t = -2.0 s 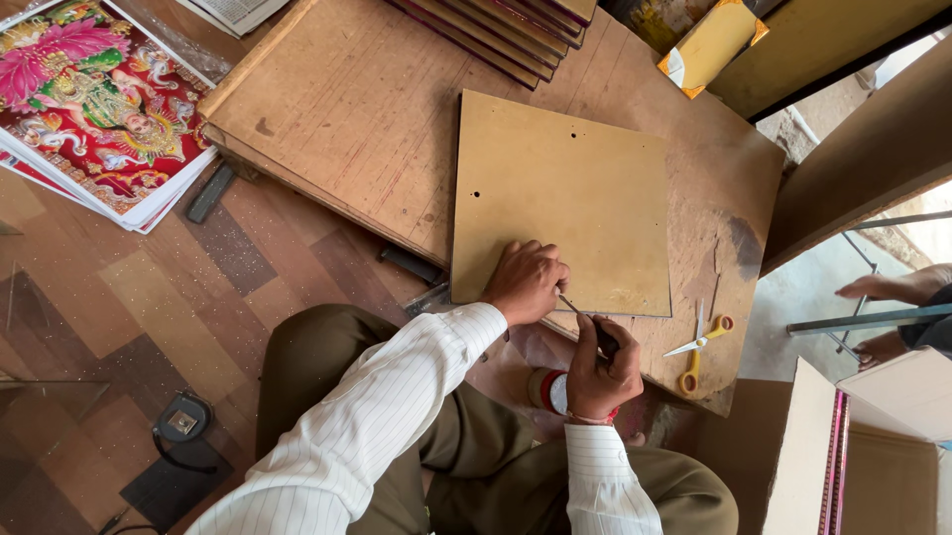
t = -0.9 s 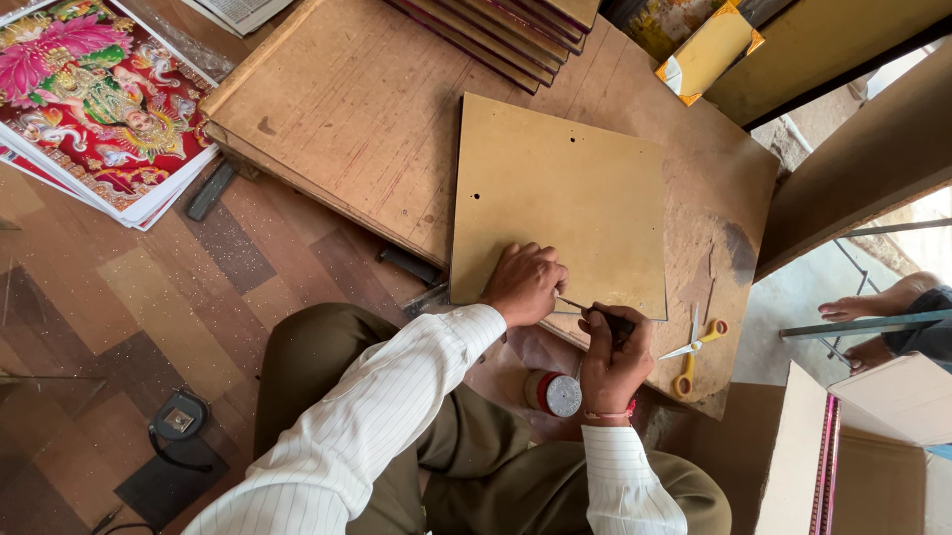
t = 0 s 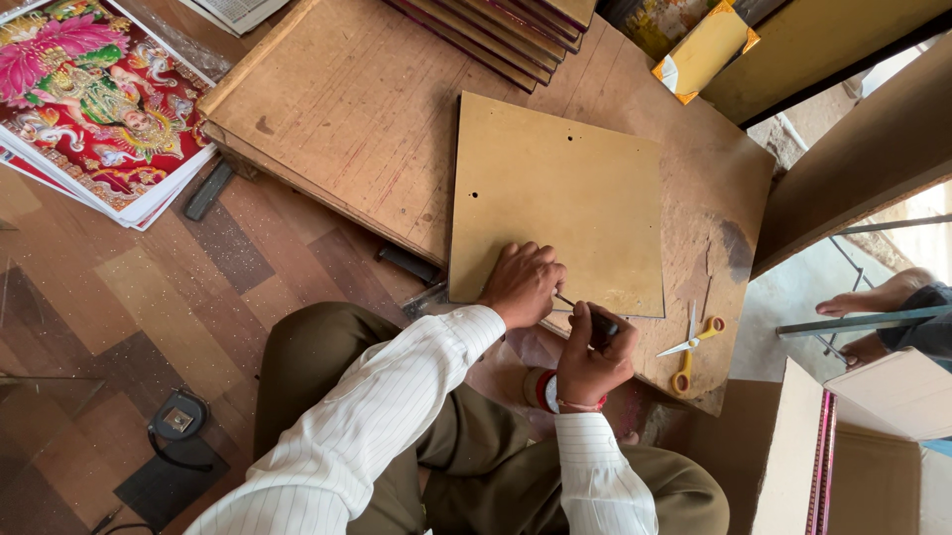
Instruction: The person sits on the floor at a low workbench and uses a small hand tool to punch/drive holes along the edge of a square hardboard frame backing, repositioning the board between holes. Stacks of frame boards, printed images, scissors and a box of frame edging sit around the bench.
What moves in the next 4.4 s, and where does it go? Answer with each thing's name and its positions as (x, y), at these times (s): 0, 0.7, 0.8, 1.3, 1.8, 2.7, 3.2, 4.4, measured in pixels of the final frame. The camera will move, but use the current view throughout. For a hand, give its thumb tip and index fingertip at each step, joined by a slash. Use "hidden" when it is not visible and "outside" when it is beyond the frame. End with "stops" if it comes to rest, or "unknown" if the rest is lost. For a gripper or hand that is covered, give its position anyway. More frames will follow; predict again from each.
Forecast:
picture frame with hardboard backing: (558, 207) (552, 199) (549, 201) (588, 207) (658, 224) (684, 221) outside outside
black-handled screwdriver: (592, 317) (589, 299) (586, 300) (632, 296) (701, 293) (753, 294) outside hidden
left hand: (542, 291)/(552, 292) (538, 280)/(548, 282) (535, 281)/(545, 284) (571, 280)/(582, 284) (656, 296)/(664, 299) (699, 291)/(705, 289) outside outside
right hand: (583, 307)/(596, 313) (584, 288)/(591, 295) (581, 286)/(589, 296) (627, 282)/(635, 293) (694, 292)/(712, 286) (733, 295)/(758, 274) outside unknown

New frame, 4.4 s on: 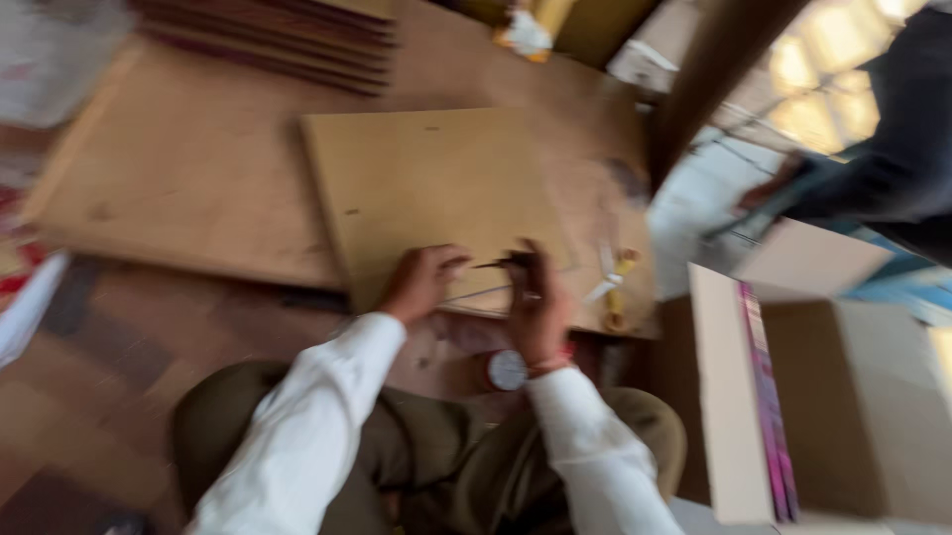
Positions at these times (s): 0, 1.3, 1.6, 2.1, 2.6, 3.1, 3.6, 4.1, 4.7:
picture frame with hardboard backing: (434, 204) (406, 167) (405, 164) (416, 224) (403, 215) (401, 193) stops
black-handled screwdriver: (510, 262) (441, 248) (483, 272) (511, 280) (516, 284) (508, 259) (504, 255) (511, 256) (515, 260)
left hand: (459, 268)/(466, 261) (419, 244)/(431, 244) (371, 205)/(367, 188) (388, 320)/(366, 314) (474, 274)/(478, 263) (474, 245)/(492, 245) (471, 244)/(489, 245) (473, 243)/(492, 245) (468, 251)/(487, 252)
right hand: (525, 264)/(525, 244) (444, 257)/(439, 240) (491, 277)/(491, 261) (501, 280)/(498, 272) (512, 292)/(513, 278) (512, 266)/(509, 258) (508, 261)/(504, 255) (513, 261)/(510, 255) (508, 264)/(503, 250)

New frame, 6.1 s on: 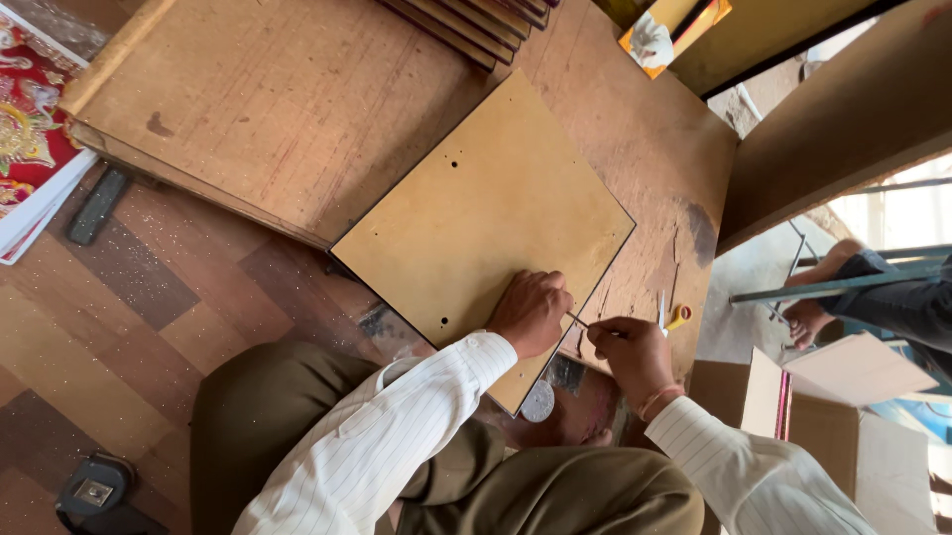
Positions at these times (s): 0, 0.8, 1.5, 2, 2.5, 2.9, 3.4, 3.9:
picture frame with hardboard backing: (488, 233) (477, 239) (475, 242) (473, 243) (467, 246) (462, 248) (459, 249) (452, 251)
black-handled screwdriver: (598, 331) (573, 336) (565, 333) (559, 321) (548, 325) (543, 330) (540, 322) (522, 325)
left hand: (548, 309)/(559, 316) (539, 314)/(544, 320) (531, 315)/(539, 320) (530, 314)/(536, 319) (530, 319)/(531, 322) (529, 320)/(529, 324) (518, 323)/(519, 321) (511, 326)/(514, 324)
right hand: (599, 347)/(592, 324) (581, 321)/(574, 321) (579, 332)/(576, 327) (571, 319)/(570, 325) (572, 335)/(569, 329) (562, 328)/(565, 318) (559, 321)/(562, 326) (554, 331)/(547, 323)

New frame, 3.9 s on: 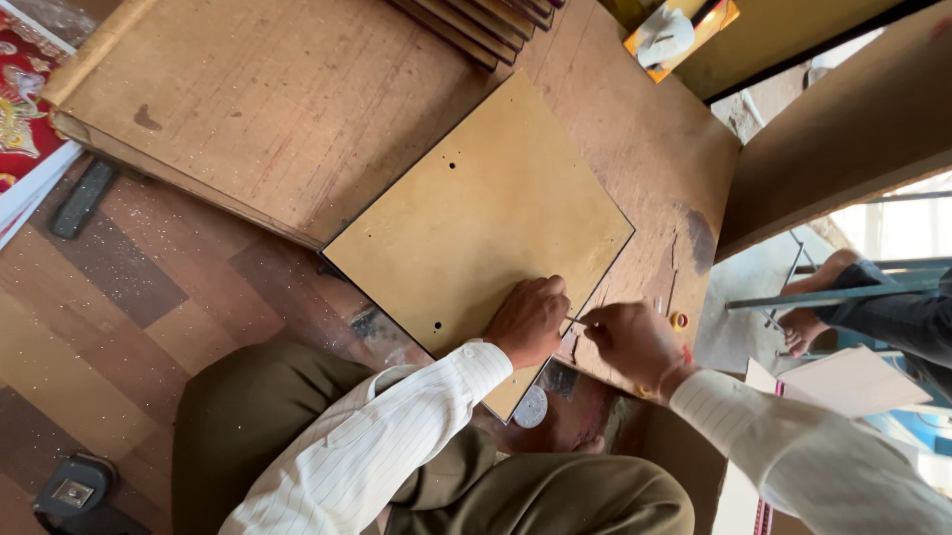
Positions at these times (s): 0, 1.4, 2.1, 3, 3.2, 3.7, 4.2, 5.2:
picture frame with hardboard backing: (483, 236) (471, 241) (460, 249) (480, 267) (471, 311) (456, 250) (442, 262) (512, 115)
black-handled screwdriver: (592, 325) (579, 325) (569, 333) (555, 313) stops
left hand: (550, 324)/(553, 322) (536, 322)/(539, 322) (525, 320)/(536, 323) (424, 211)/(411, 188) (404, 308)/(404, 282) (448, 333)/(439, 325) (439, 320)/(443, 335) (535, 34)/(537, 16)
right hand: (597, 332)/(588, 322) (574, 327)/(573, 329) (578, 328)/(585, 337) (549, 331)/(554, 321) (576, 316)/(572, 311) (523, 170)/(529, 146) (464, 359)/(473, 329) (592, 84)/(600, 60)

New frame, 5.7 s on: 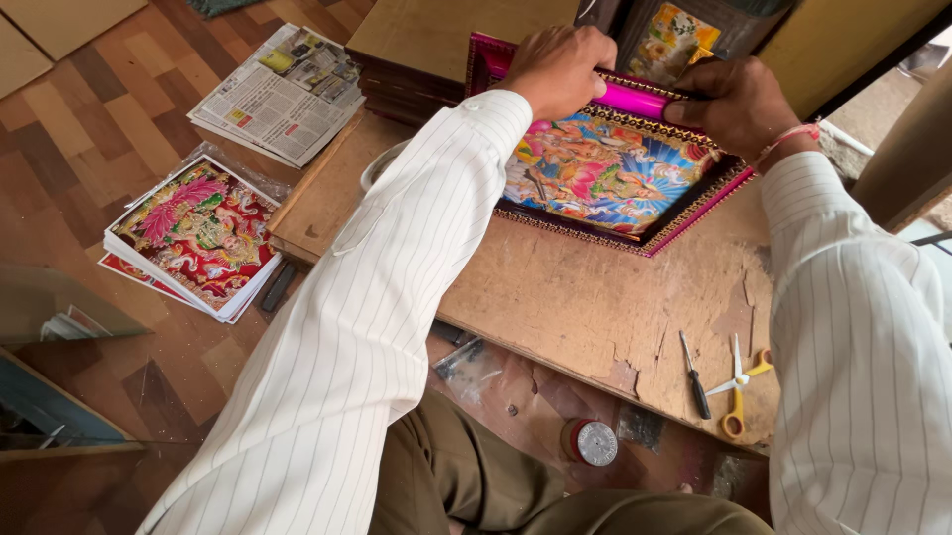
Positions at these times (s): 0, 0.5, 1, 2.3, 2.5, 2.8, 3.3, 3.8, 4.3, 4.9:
picture frame with hardboard backing: (602, 163) (608, 193) (540, 316) (552, 272) (544, 271) (519, 261) (536, 259) (535, 263) stops
left hand: (600, 83)/(602, 73) (588, 140)/(587, 138) (497, 383)/(497, 383) (519, 341)/(522, 335) (522, 342)/(513, 339) (505, 345)/(510, 332) (519, 335)/(519, 325) (525, 333)/(520, 324) (511, 327)/(511, 324) (509, 323)/(507, 323)
right hand: (669, 117)/(673, 95) (656, 172)/(666, 146) (576, 408)/(562, 379) (475, 394)/(475, 388) (474, 376)/(476, 385) (461, 386)/(463, 379) (528, 406)/(522, 396) (535, 338)/(536, 325) (529, 350)/(528, 340) (525, 362)/(518, 342)

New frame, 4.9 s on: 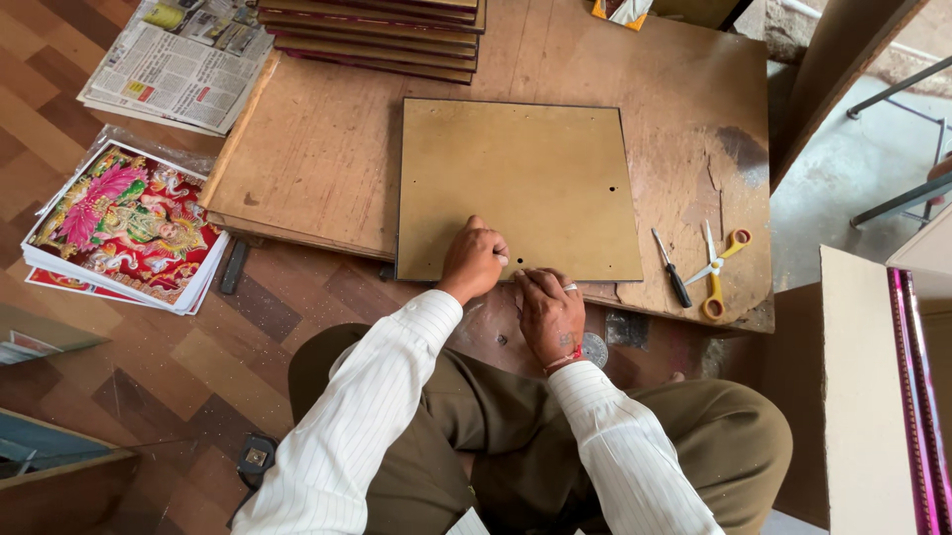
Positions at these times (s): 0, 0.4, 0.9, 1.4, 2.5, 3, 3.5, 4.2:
black-handled screwdriver: (672, 270) (672, 270) (672, 270) (672, 270) (604, 231) (533, 221) (536, 226) (543, 225)
left hand: (503, 257)/(501, 258) (504, 255)/(500, 253) (511, 253)/(505, 248) (497, 247)/(504, 247) (517, 250)/(528, 233) (529, 250)/(532, 239) stops
right hand: (528, 290)/(518, 272) (529, 288)/(520, 269) (539, 287)/(529, 268) (535, 287)/(526, 269) (636, 220)/(635, 204) (546, 214)/(537, 190) (550, 216)/(541, 195) (534, 221)/(541, 198)

